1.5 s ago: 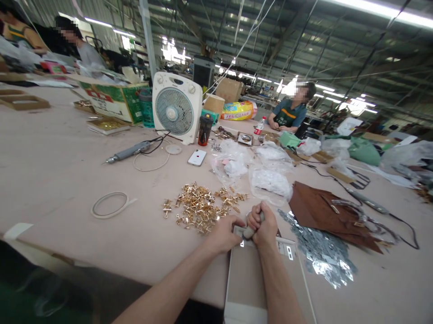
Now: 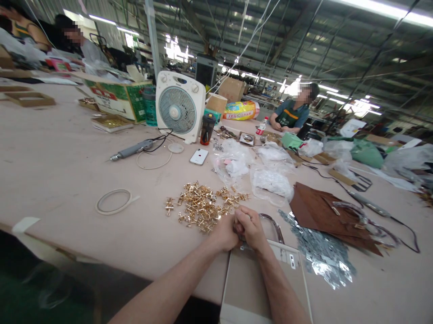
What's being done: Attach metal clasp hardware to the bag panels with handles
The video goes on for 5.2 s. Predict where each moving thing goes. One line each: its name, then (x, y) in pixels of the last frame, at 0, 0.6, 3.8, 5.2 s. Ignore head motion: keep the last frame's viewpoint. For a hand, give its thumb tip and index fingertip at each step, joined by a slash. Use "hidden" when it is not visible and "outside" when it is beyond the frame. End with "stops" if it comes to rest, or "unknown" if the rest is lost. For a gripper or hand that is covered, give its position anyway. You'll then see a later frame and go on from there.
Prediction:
beige bag panel with handle: (257, 283) (262, 278) (268, 298) (276, 297)
gray wrapped pressing tool: (263, 230) (274, 231) (253, 250) (247, 243)
left hand: (238, 241)/(243, 235) (250, 245)/(253, 240) (244, 250)/(247, 247) (248, 265)/(252, 243)
right hand: (238, 211)/(239, 226) (299, 213)/(297, 222) (256, 248)/(251, 258) (267, 231)/(259, 242)

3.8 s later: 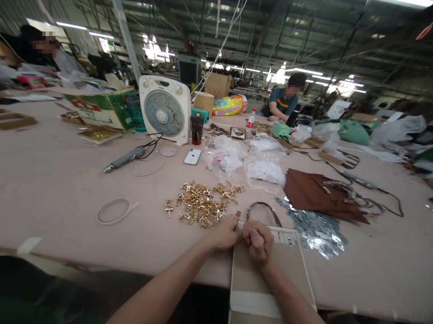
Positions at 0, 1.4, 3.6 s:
beige bag panel with handle: (267, 274) (273, 272) (280, 283)
left hand: (242, 237)/(245, 234) (247, 249)/(249, 230) (250, 248)/(251, 226)
right hand: (251, 232)/(248, 243) (260, 216)/(253, 227) unknown

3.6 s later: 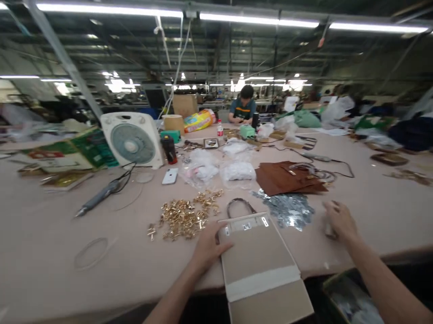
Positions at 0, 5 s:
beige bag panel with handle: (259, 265) (251, 261)
left hand: (230, 244)/(228, 224) (217, 247)/(218, 252)

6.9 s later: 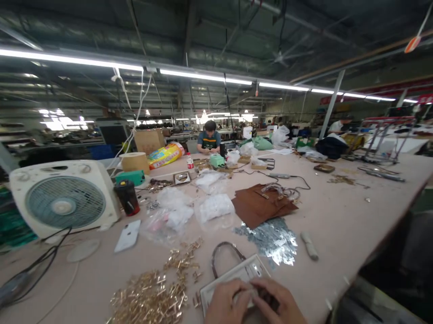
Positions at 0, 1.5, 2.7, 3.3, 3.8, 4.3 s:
long strip of off-white tape: (244, 294) (242, 296) (243, 279) (245, 286) (248, 292) (253, 300)
left hand: (248, 296)/(253, 301) (249, 296)/(254, 299) (246, 283)/(245, 292) (247, 285)/(247, 292) (244, 288)/(247, 296) (251, 304)/(258, 303)
right hand: (256, 298)/(249, 287) (253, 299)/(246, 294) (250, 290)/(247, 279) (249, 288)/(250, 286) (272, 283)/(273, 285) (258, 271)/(260, 270)

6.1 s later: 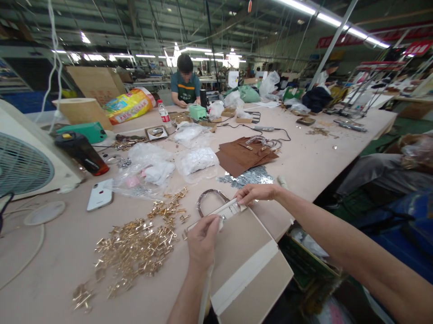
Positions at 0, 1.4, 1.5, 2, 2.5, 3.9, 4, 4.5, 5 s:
long strip of off-white tape: (220, 223) (220, 223) (219, 220) (227, 225) (228, 230) (195, 309) (195, 310) (195, 316) (191, 309)
left hand: (219, 221)/(219, 218) (217, 218)/(217, 215) (217, 218)/(217, 214) (227, 225)/(230, 216) (225, 230)/(217, 205) (223, 244)/(225, 251) (223, 245)/(226, 252) (226, 243)/(229, 252) (207, 234)/(211, 237)
right hand: (241, 206)/(244, 207) (238, 211)/(238, 207) (237, 211)/(235, 202) (245, 193)/(242, 194) (242, 218)/(239, 208) (237, 234)/(233, 220) (231, 241)/(225, 230) (232, 243)/(225, 243) (242, 242)/(239, 243)

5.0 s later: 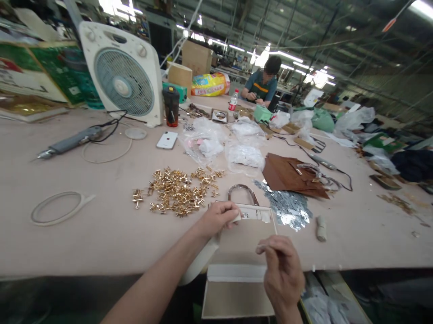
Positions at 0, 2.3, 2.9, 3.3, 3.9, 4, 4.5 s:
right hand: (269, 241)/(266, 239) (256, 205)/(249, 199) (253, 219)/(250, 208) (251, 220)/(242, 218) (244, 219)/(238, 220) (241, 219)/(235, 220) (238, 221)/(233, 223)

